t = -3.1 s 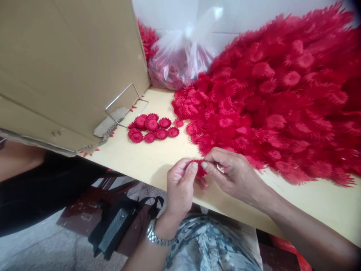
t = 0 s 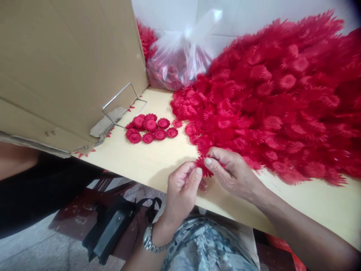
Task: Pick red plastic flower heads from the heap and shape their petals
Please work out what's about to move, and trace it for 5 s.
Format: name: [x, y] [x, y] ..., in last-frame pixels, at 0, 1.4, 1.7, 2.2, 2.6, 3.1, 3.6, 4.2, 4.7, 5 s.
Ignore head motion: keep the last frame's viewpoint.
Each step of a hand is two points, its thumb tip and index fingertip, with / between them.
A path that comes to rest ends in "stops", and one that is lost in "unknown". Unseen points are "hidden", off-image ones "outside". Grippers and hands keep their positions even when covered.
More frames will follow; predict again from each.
thin stack of red flower heads: [203, 167] [210, 166] [209, 170] [208, 167] [209, 170] [204, 172] [202, 173] [172, 160] [191, 158] [195, 163]
left hand: [202, 167]/[208, 172] [208, 171]/[210, 179] [207, 170]/[209, 174] [205, 170]/[205, 172] [206, 171]/[206, 173] [205, 172]/[205, 173] [198, 170]/[200, 176] [179, 162]/[187, 167] [196, 156]/[193, 162] [197, 162]/[200, 170]
right hand: [205, 160]/[210, 172] [210, 163]/[217, 176] [206, 160]/[214, 177] [205, 165]/[213, 176] [202, 169]/[213, 178] [205, 181]/[212, 183] [204, 178]/[216, 183] [228, 160]/[239, 171] [210, 154]/[208, 156] [200, 167]/[199, 168]

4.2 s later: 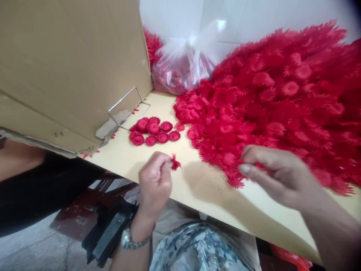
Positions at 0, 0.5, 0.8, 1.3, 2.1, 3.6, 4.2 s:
thin stack of red flower heads: [175, 163] [193, 161] [197, 166] [210, 169] [208, 178] [210, 174] [209, 175]
left hand: [182, 165]/[189, 170] [198, 160]/[195, 166] [199, 166]/[202, 174] [195, 169]/[201, 167] [203, 174]/[202, 181] [207, 174]/[209, 182] [195, 172]/[198, 180]
right hand: [230, 165]/[241, 176] [212, 157]/[210, 160] [202, 171]/[201, 172] [211, 167]/[216, 174] [209, 179]/[217, 185] [217, 177]/[215, 183] [221, 176]/[227, 187]

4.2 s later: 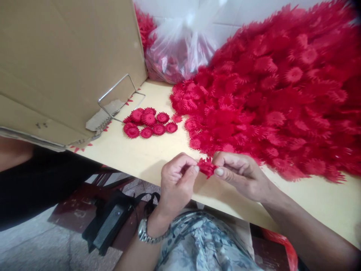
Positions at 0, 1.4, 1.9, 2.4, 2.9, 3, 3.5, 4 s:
thin stack of red flower heads: [206, 167] [216, 158] [216, 166] [211, 166] [207, 173] [186, 164] hidden hidden
left hand: [193, 164]/[195, 172] [205, 158]/[208, 156] [210, 166]/[213, 171] [210, 172]/[213, 172] [197, 170]/[197, 178] [184, 162]/[183, 170] [188, 148]/[192, 138] [170, 154]/[178, 152]
right hand: [219, 167]/[226, 179] [220, 162]/[220, 168] [215, 165]/[216, 172] [209, 166]/[222, 178] [215, 171]/[222, 183] [224, 159]/[229, 174] [212, 146]/[207, 136] [201, 126]/[200, 127]

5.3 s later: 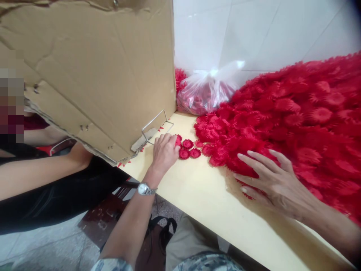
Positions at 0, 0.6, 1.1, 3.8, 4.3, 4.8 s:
thick stack of red flower heads: [177, 142] [233, 197] [255, 207] hidden outside outside
left hand: [176, 146]/[179, 141] [231, 193]/[236, 195] [252, 199]/[257, 212] unknown
right hand: [245, 182]/[237, 179] [236, 193]/[230, 190] [266, 216]/[249, 204] unknown

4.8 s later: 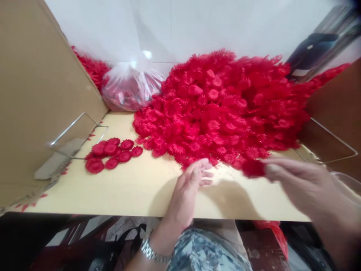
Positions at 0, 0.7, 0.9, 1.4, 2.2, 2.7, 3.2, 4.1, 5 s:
thick stack of red flower heads: [253, 168] [184, 171] [191, 174] hidden hidden hidden hidden hidden [156, 159]
left hand: [196, 167]/[208, 164] [145, 163]/[155, 188] [141, 161]/[153, 185] [129, 161]/[147, 142] [116, 155]/[138, 137] [111, 151]/[136, 127] [114, 143]/[140, 123] [114, 146]/[142, 123] [142, 151]/[154, 145]
right hand: [249, 171]/[242, 172] [188, 173]/[183, 174] [173, 169]/[169, 171] [128, 184]/[123, 153] [113, 174]/[121, 140] [119, 168]/[125, 130] [135, 161]/[136, 126] [135, 157]/[135, 128] [165, 125]/[151, 124]

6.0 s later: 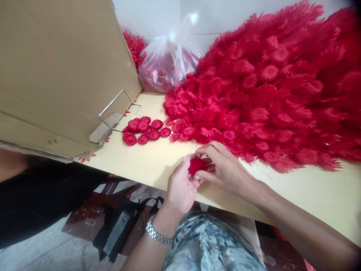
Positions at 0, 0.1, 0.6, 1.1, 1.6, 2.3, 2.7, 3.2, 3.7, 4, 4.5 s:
thick stack of red flower heads: [197, 166] [198, 168] [201, 169] [193, 166] [187, 163] [184, 163] [186, 162] [187, 169] [179, 140] [176, 138] [173, 118]
left hand: [189, 155]/[201, 153] [192, 157]/[205, 157] [198, 163]/[204, 159] [202, 165]/[201, 161] [191, 161]/[188, 161] [188, 159]/[185, 159] [190, 157]/[187, 160] [196, 166]/[198, 168] [188, 138]/[187, 136] [184, 134]/[181, 131] [185, 110]/[182, 109]
right hand: [199, 169]/[197, 159] [198, 170]/[196, 163] [208, 160]/[198, 160] [206, 156]/[203, 161] [206, 155]/[205, 158] [198, 158]/[197, 156] [201, 155]/[203, 163] [199, 153]/[212, 163] [195, 134]/[203, 145] [197, 127]/[204, 138] [207, 98]/[202, 101]

